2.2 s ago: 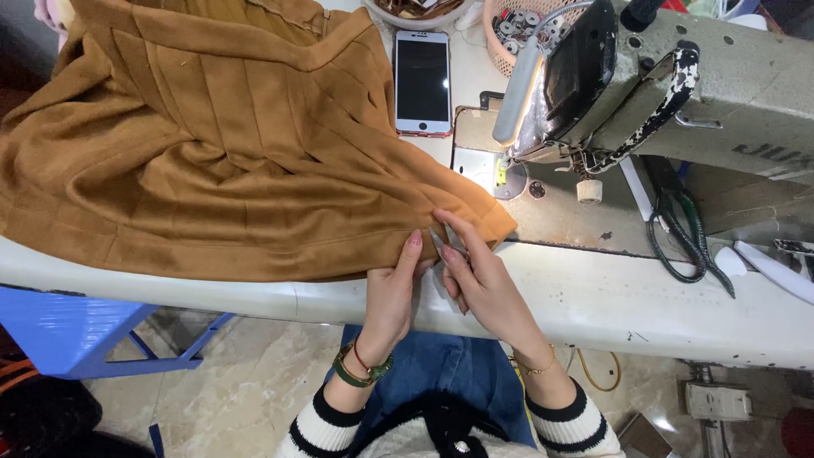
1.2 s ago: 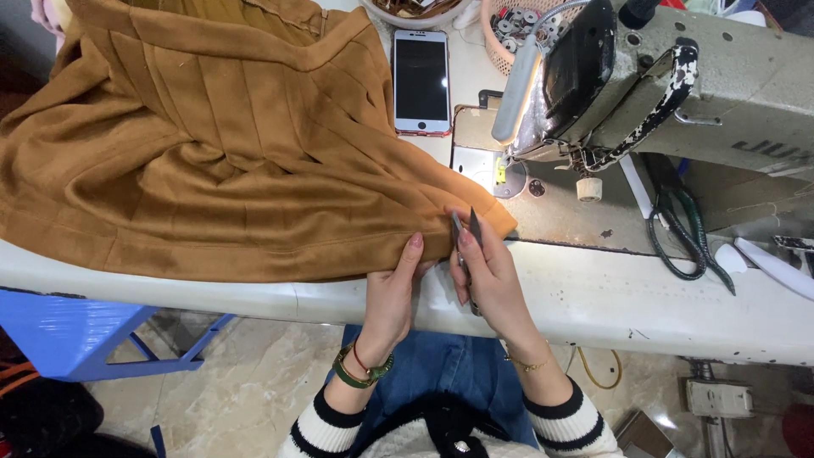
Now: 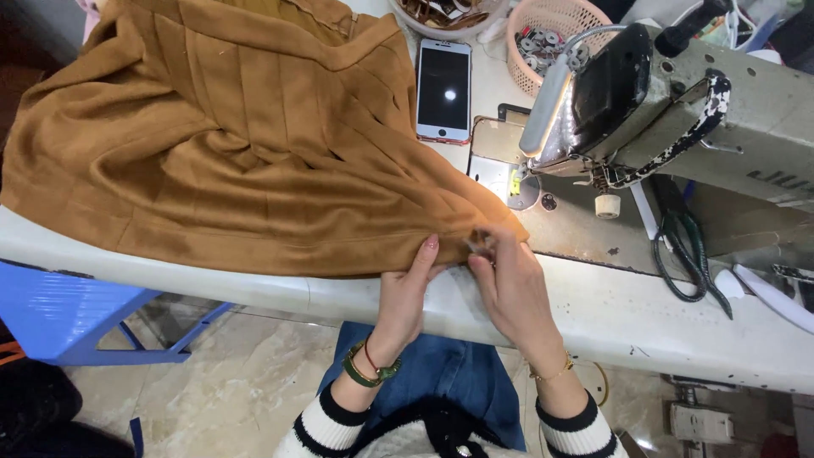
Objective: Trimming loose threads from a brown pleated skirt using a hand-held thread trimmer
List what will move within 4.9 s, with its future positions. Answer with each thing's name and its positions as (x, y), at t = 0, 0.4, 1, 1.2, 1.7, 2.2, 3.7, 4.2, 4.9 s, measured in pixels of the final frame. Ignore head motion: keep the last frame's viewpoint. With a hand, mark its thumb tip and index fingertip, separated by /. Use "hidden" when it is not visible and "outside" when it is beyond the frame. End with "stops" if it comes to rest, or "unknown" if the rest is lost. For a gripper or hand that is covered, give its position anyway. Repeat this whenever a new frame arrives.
metal thread trimmer: (483, 247) (470, 245) (474, 244) (481, 263) (510, 269) (486, 223) (453, 251) stops
left hand: (436, 237)/(436, 221) (435, 236)/(436, 221) (432, 238)/(435, 225) (431, 237)/(432, 220) (449, 265)/(449, 229) (429, 232)/(426, 246) (420, 221)/(407, 248) stops
right hand: (473, 251)/(482, 232) (457, 254)/(471, 242) (464, 249)/(471, 246) (446, 273)/(468, 233) (475, 255)/(471, 255) (456, 217)/(464, 203) (444, 259)/(451, 228) stops

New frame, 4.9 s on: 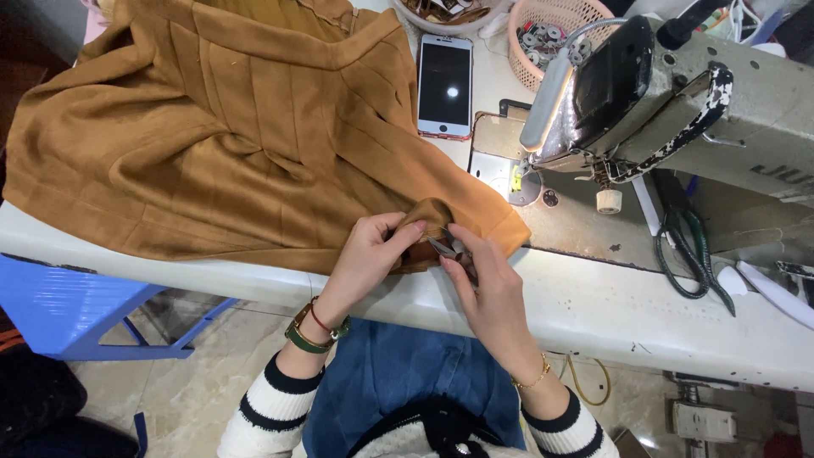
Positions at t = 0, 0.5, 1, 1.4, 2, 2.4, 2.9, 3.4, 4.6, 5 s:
metal thread trimmer: (454, 252) (455, 255) (458, 254) (456, 254) (460, 257) (507, 286) (483, 287) (464, 275) (469, 235) (452, 254)
left hand: (423, 228)/(412, 252) (423, 228)/(415, 253) (423, 230)/(415, 253) (424, 232)/(415, 255) (434, 249)/(427, 253) (428, 257)/(432, 260) (427, 270)/(422, 279) (424, 266)/(418, 276) (402, 240)/(411, 251) (405, 242)/(409, 257)
right hand: (446, 262)/(454, 230) (446, 262)/(454, 230) (450, 264)/(457, 231) (447, 262)/(455, 229) (450, 265)/(456, 231) (498, 298)/(496, 260) (474, 298)/(470, 259) (453, 287)/(453, 249) (460, 240)/(465, 206) (444, 262)/(441, 232)

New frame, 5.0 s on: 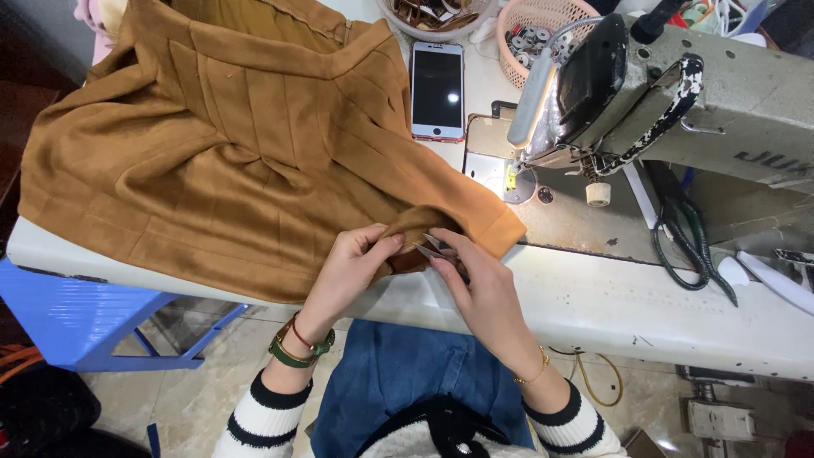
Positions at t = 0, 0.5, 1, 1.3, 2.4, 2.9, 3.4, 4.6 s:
brown pleated skirt: (261, 158) (262, 158) (263, 158) (261, 158) (260, 160) (254, 170) (239, 180) (261, 183)
metal thread trimmer: (444, 252) (441, 252) (442, 252) (442, 257) (423, 289) (458, 300) (496, 278) (509, 299)
left hand: (399, 242)/(403, 257) (405, 240)/(407, 258) (406, 240)/(404, 262) (406, 239)/(397, 265) (409, 243)/(398, 268) (432, 250)/(411, 267) (448, 298)/(442, 286) (463, 287)/(453, 289)
right hand: (436, 260)/(432, 231) (433, 263)/(431, 234) (431, 261)/(427, 233) (428, 260)/(427, 233) (438, 273)/(413, 270) (446, 301)/(442, 301) (473, 274)/(476, 294) (475, 299)/(479, 302)

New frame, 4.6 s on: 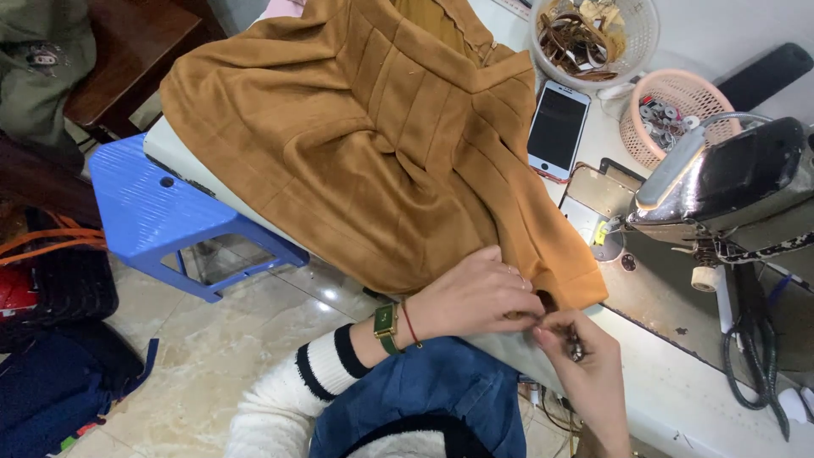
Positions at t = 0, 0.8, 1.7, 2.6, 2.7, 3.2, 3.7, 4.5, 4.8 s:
brown pleated skirt: (382, 155) (383, 145) (411, 144) (415, 143) (414, 144) (406, 144) (389, 147) stops
metal thread trimmer: (574, 343) (567, 356) (636, 324) (543, 314) (539, 312) (540, 318) (582, 333) (603, 344) (571, 328)
left hand: (538, 316)/(525, 314) (531, 324)/(524, 315) (550, 301)/(532, 305) (551, 280)/(517, 294) (553, 281)/(518, 294) (554, 281)/(520, 292) (456, 296)/(512, 377) (492, 323)/(499, 321) (495, 306)/(496, 287)
right hand: (537, 331)/(541, 337) (535, 314)/(559, 356) (648, 298)/(589, 283) (531, 306)/(529, 320) (526, 307)/(524, 321) (526, 308)/(522, 321) (573, 325)/(563, 301) (599, 327)/(599, 307) (567, 307)/(567, 285)

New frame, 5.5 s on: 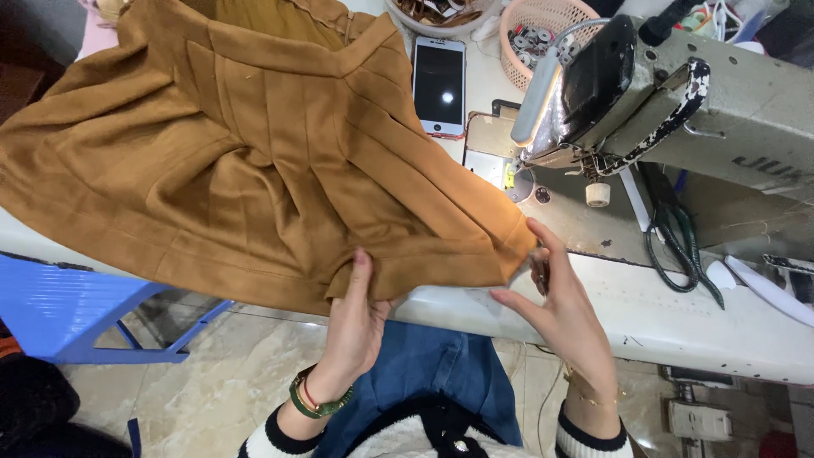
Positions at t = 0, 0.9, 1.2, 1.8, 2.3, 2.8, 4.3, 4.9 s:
metal thread trimmer: (541, 272) (466, 266) (503, 257) (435, 288) (439, 287) (438, 289) hidden (429, 309)
left hand: (360, 255)/(372, 232) (379, 255)/(388, 242) (380, 255)/(392, 242) (411, 276)/(411, 260) (417, 276)/(413, 257) (416, 276)/(412, 254) (415, 310)/(437, 285) (365, 305)/(397, 288)
right hand: (497, 291)/(529, 224) (430, 245)/(431, 246) (482, 241)/(485, 219) (436, 297)/(414, 261) (441, 294)/(418, 259) (440, 298)/(418, 263) (398, 398)/(406, 403) (417, 322)/(424, 295)

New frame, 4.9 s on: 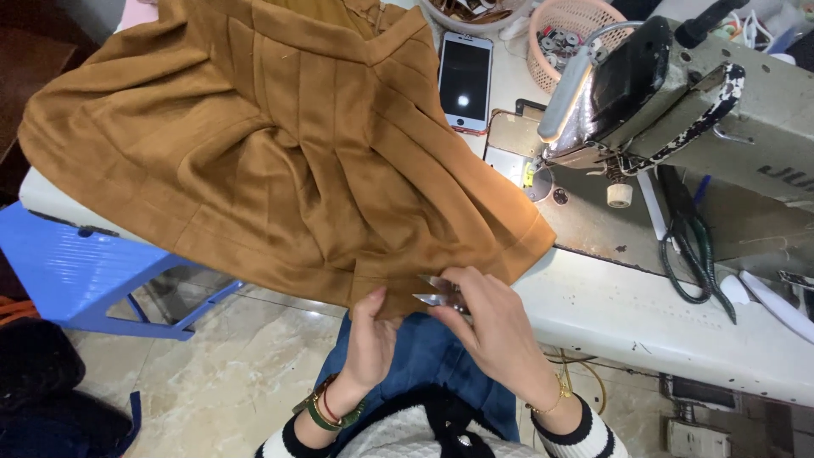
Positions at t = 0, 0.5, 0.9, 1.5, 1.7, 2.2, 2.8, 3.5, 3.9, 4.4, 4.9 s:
brown pleated skirt: (287, 145) (287, 148) (287, 147) (287, 139) (289, 137) (291, 141) (294, 151) (260, 159) (257, 151) (285, 141) (306, 123)
metal thread trimmer: (444, 296) (410, 290) (453, 271) (512, 271) (527, 271) (559, 252) (564, 274) (511, 183) (450, 182) (514, 241) (522, 220)
left hand: (381, 289)/(412, 275) (380, 294)/(410, 304) (380, 285)/(413, 271) (341, 237)/(354, 218) (346, 240)/(359, 220) (283, 260)/(295, 226) (444, 375)/(452, 360) (391, 303)/(407, 287) (401, 232)/(423, 220) (439, 182)/(448, 175) (489, 143)/(475, 153)
right hand: (432, 309)/(440, 283) (405, 301)/(420, 284) (447, 279)/(441, 271) (512, 256)/(499, 235) (527, 256)/(510, 235) (554, 261)/(536, 236) (547, 278)/(530, 243) (510, 208)/(469, 137) (427, 182)/(405, 137) (505, 228)/(484, 226) (518, 189)/(501, 156)

